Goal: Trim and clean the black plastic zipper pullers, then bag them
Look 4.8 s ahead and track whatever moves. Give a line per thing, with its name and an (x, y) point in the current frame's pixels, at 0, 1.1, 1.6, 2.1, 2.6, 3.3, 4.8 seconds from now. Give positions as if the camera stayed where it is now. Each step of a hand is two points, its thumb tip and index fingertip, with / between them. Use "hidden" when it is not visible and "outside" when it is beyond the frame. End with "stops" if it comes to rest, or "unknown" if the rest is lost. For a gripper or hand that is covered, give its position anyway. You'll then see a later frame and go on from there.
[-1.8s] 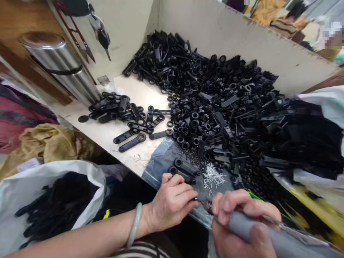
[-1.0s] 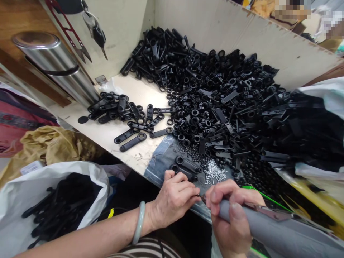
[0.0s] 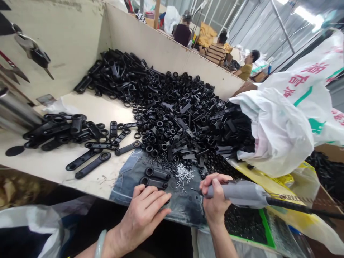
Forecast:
grey electric screwdriver: (236, 193) (244, 194) (220, 194) (215, 193) (220, 195) (223, 193) (198, 186)
left hand: (167, 204)/(172, 197) (160, 189)/(166, 187) (168, 190)/(169, 183) (163, 186)/(164, 189) (165, 190)/(166, 190) (167, 190)/(167, 179) (166, 186)/(162, 191)
right hand: (214, 178)/(216, 183) (215, 177)/(218, 181) (205, 180)/(201, 180) (203, 181)/(198, 181) (201, 183)/(197, 183) (202, 180)/(199, 180) (176, 176)/(177, 180)

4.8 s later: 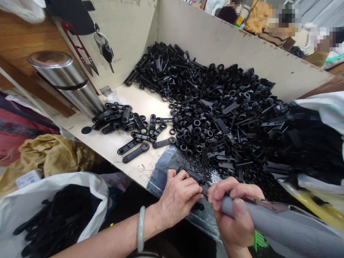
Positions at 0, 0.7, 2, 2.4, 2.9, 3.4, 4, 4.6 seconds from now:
grey electric screwdriver: (277, 224) (269, 214) (311, 243) outside (336, 232) outside (304, 213) (284, 206)
left hand: (202, 193)/(198, 197) (202, 192)/(197, 196) (197, 192)/(207, 192) (200, 187)/(205, 189) (207, 184)/(209, 185) (214, 191)/(213, 189) (206, 183)/(209, 182) (206, 181)/(206, 186)
right hand: (234, 195)/(234, 200) (222, 187)/(224, 195) (263, 206)/(266, 213) (281, 209)/(281, 214) (295, 201)/(284, 201) (300, 205)/(291, 207) (257, 185)/(255, 189) (244, 182)/(243, 185)

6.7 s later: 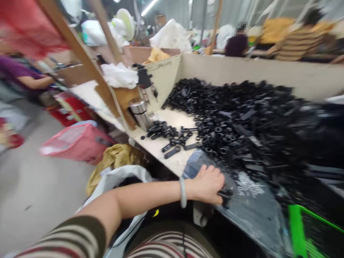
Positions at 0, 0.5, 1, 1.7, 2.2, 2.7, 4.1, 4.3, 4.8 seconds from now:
bunch of assembled black plastic pullers: (225, 189) (153, 175) hidden hidden hidden hidden hidden hidden hidden
black plastic puller body with ring end: (192, 146) (192, 146) (192, 146) (193, 157) (195, 166) hidden hidden hidden hidden
left hand: (223, 198)/(219, 184) (152, 184)/(154, 178) (149, 170)/(151, 169) (195, 144)/(198, 144) (195, 158)/(200, 155) (195, 166)/(208, 164) (220, 168)/(221, 172) (216, 163)/(218, 168) (206, 162)/(207, 164)

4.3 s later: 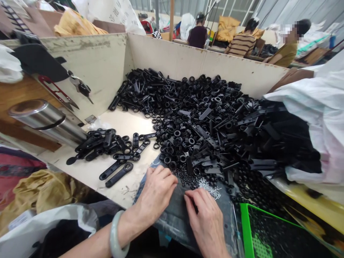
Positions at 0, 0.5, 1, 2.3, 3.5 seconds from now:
left hand: (174, 181)/(177, 187) (160, 187)/(161, 188) (162, 193)/(165, 187) (169, 195)/(168, 172) (151, 198)/(154, 194)
right hand: (189, 196)/(185, 197) (174, 189)/(172, 191) (172, 194)/(168, 197) (174, 205)/(169, 198) (174, 210)/(171, 211)

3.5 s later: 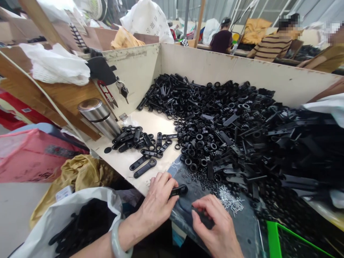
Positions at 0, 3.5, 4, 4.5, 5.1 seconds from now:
black plastic puller body with ring end: (176, 191) (179, 201) (180, 201) (178, 203) (174, 205)
flat black plastic puller cover: (210, 170) (210, 170) (210, 170) (211, 166) (211, 162)
left hand: (174, 195)/(177, 191) (177, 219)/(183, 213) (179, 216)/(181, 209) unknown
right hand: (197, 210)/(194, 210) (186, 205)/(181, 205) (186, 204)/(184, 214) (188, 214)/(176, 214) (212, 172)/(209, 166)

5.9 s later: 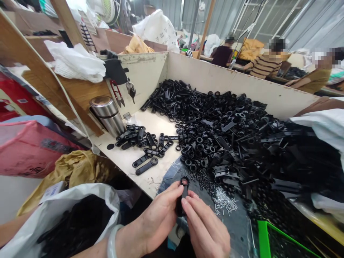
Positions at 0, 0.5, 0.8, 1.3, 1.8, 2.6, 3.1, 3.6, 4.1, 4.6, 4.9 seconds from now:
black plastic puller body with ring end: (182, 196) (185, 200) (183, 198) (178, 192) (183, 205) (193, 216) (190, 212) (192, 193) (195, 192) (194, 194) (189, 195)
flat black plastic puller cover: (183, 197) (186, 200) (184, 199) (179, 193) (183, 205) (194, 216) (191, 212) (193, 193) (195, 192) (195, 194) (190, 195)
left hand: (185, 186)/(189, 185) (188, 191)/(196, 192) (189, 190)/(188, 189) (182, 189)/(184, 181) (191, 201)/(192, 197) (199, 214)/(194, 178) (194, 219)/(197, 178) (193, 196)/(189, 173) (195, 195)/(195, 204) (198, 204)/(203, 195) (195, 205)/(198, 199)
right hand: (191, 216)/(184, 204) (192, 219)/(188, 210) (190, 222)/(180, 210) (178, 201)/(176, 200) (182, 212)/(180, 210) (196, 208)/(189, 210) (191, 212)/(185, 201) (195, 193)/(191, 187) (196, 188)/(192, 189) (195, 195)/(188, 183) (189, 195)/(183, 185)

